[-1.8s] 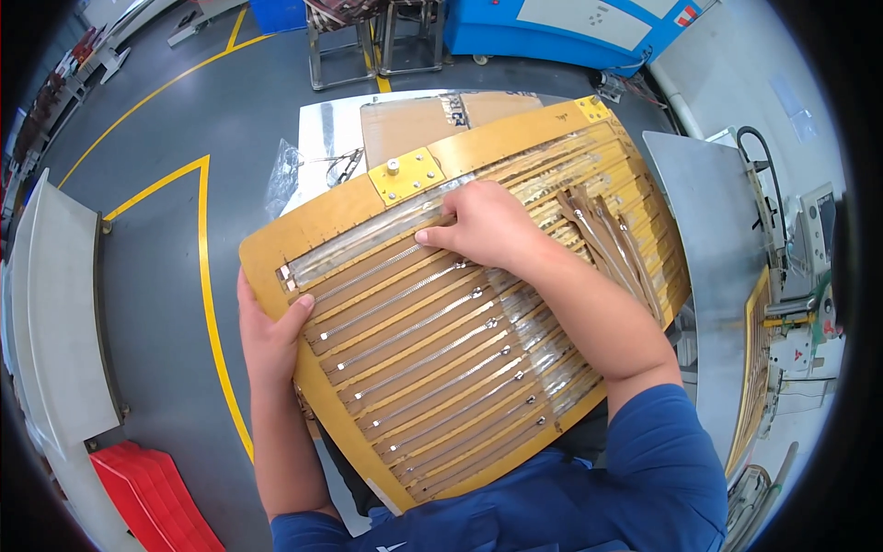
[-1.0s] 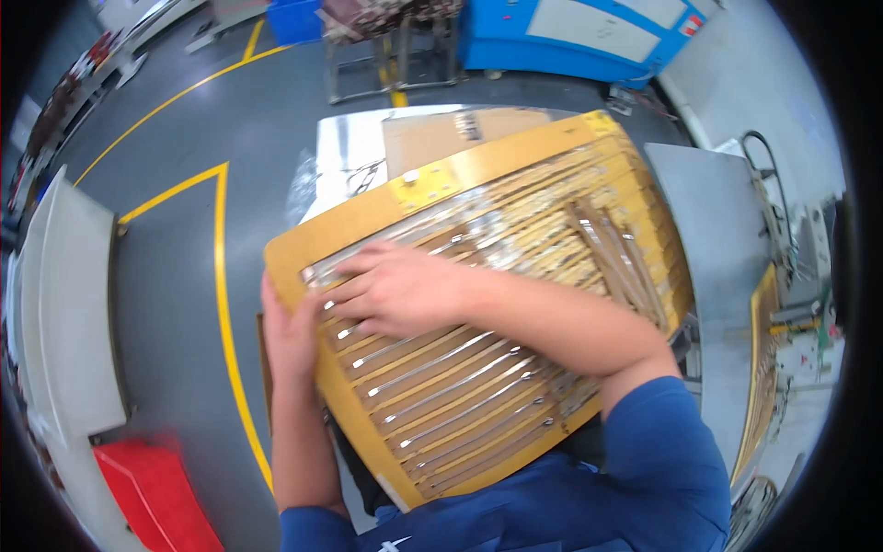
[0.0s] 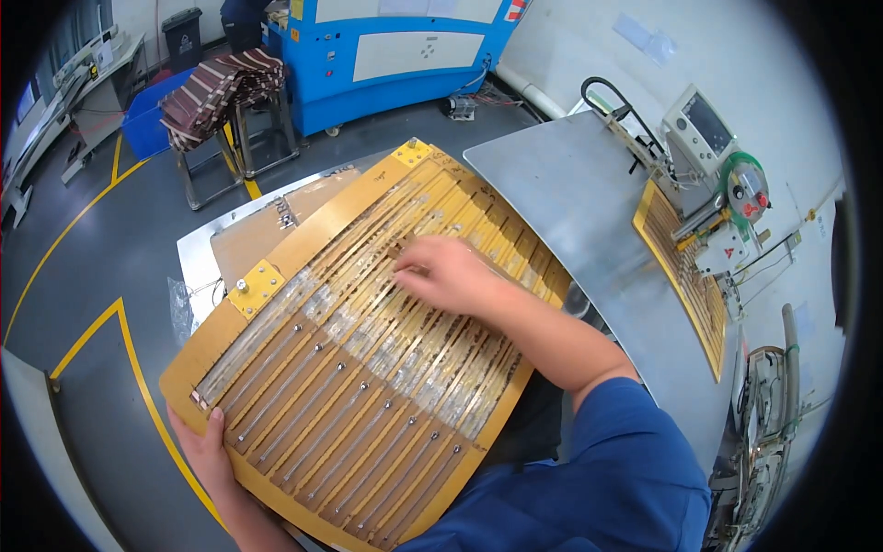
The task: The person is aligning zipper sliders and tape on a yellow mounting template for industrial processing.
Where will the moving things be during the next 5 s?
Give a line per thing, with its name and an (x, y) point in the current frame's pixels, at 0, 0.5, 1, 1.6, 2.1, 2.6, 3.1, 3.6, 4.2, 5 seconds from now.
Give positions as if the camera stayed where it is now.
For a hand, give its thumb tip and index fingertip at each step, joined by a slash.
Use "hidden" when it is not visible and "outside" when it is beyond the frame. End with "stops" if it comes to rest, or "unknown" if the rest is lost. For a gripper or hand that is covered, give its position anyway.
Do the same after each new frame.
brown zipper with silver teeth: hidden (476, 272) (486, 274) (258, 316) (224, 368) (229, 365) (229, 355) (237, 351) (235, 353) (230, 354)
left hand: (214, 414)/(175, 387) (208, 409)/(174, 385) (218, 411)/(178, 385) (227, 406)/(181, 379) (221, 399)/(178, 379) (202, 385)/(164, 368) (208, 383)/(165, 370) (206, 386)/(163, 372) stops
right hand: (400, 280)/(403, 272) (494, 283)/(500, 279) (487, 258)/(480, 251) (266, 321)/(279, 309) (224, 360)/(222, 344) (223, 360)/(228, 347) (239, 340)/(239, 322) (271, 310)/(279, 282) (273, 313)/(284, 286) (240, 395)/(224, 389)

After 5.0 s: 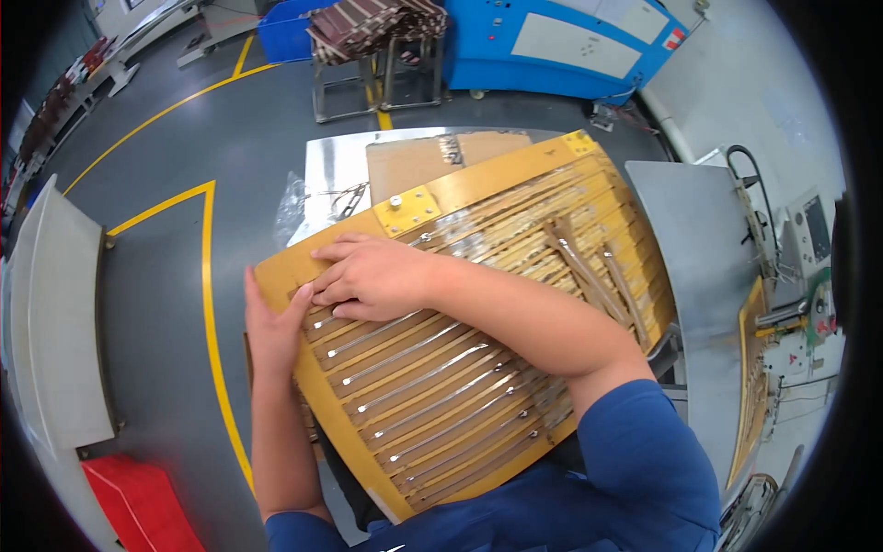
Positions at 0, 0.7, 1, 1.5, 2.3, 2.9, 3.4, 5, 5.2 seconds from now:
left hand: (301, 288)/(252, 264) (304, 288)/(258, 260) (293, 297)/(251, 271) (539, 505)/(575, 490) (569, 511)/(592, 499) (435, 275)/(427, 273) (439, 282)/(435, 279) (452, 398)/(476, 374) (456, 403)/(480, 375)
right hand: (343, 310)/(325, 298) (462, 248)/(452, 237) (461, 361)/(472, 347) (421, 457)/(431, 470) (460, 485)/(465, 497) (619, 368)/(629, 383) (613, 366)/(619, 380) stops

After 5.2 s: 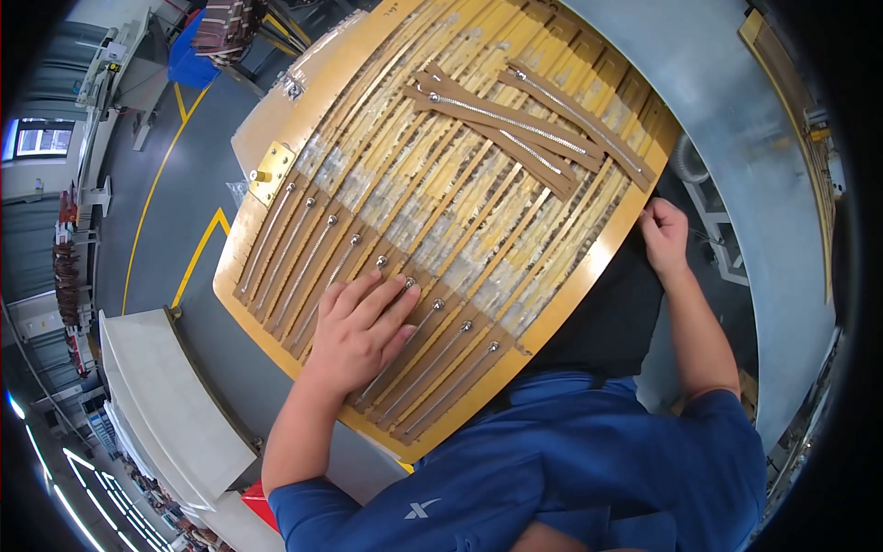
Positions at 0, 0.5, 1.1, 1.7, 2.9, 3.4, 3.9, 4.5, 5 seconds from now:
brown zipper with silver teeth: (371, 331) (371, 331) (371, 331) (385, 334) (395, 331) (402, 329) (405, 327) (407, 329) (409, 338)
left hand: (408, 327)/(416, 292) (417, 320)/(424, 276) (422, 328)/(415, 296) (427, 329)/(420, 295) (412, 323)/(412, 300) (417, 327)/(418, 300) (415, 327)/(421, 296) (411, 332)/(415, 295) (419, 321)/(429, 281)
right hand: (637, 210)/(652, 227) (639, 208)/(652, 223) (459, 260)/(458, 252) (437, 268)/(443, 258) (430, 271)/(438, 259) (436, 274)/(449, 263) (431, 267)/(445, 258) (425, 260)/(438, 254) (446, 233)/(471, 232)

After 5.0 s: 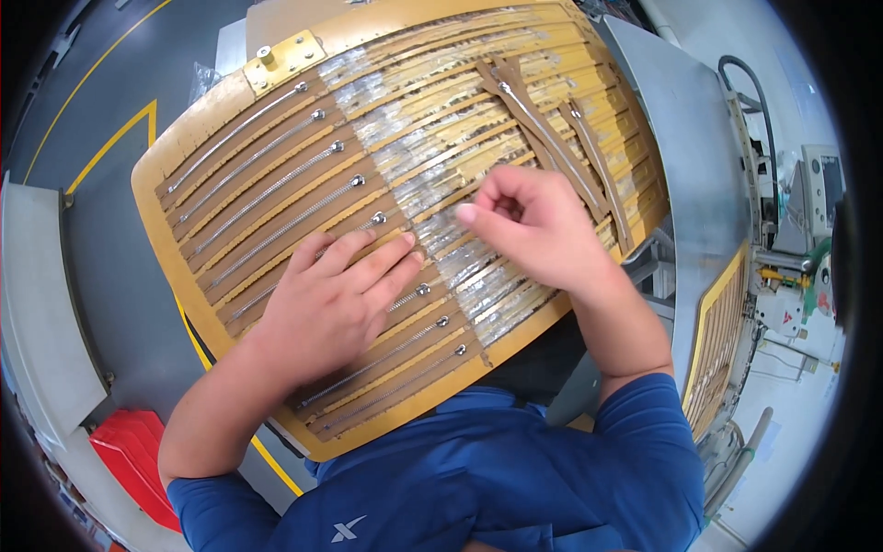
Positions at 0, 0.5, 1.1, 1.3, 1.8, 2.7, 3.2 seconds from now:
brown zipper with silver teeth: (337, 308) (337, 308) (337, 308) (344, 321) (354, 328) stops
left hand: (380, 301)/(413, 260) (398, 344)/(421, 297) (396, 307)/(402, 294) (385, 329)/(405, 307) (386, 332)/(418, 303) (386, 329)/(428, 296) (377, 333)/(402, 284)
right hand: (461, 217)/(487, 227) (552, 329)/(564, 341) (476, 293)/(481, 283) (444, 278)/(448, 269) (443, 276)/(456, 266) (460, 269)/(475, 265) (539, 346)/(549, 354)

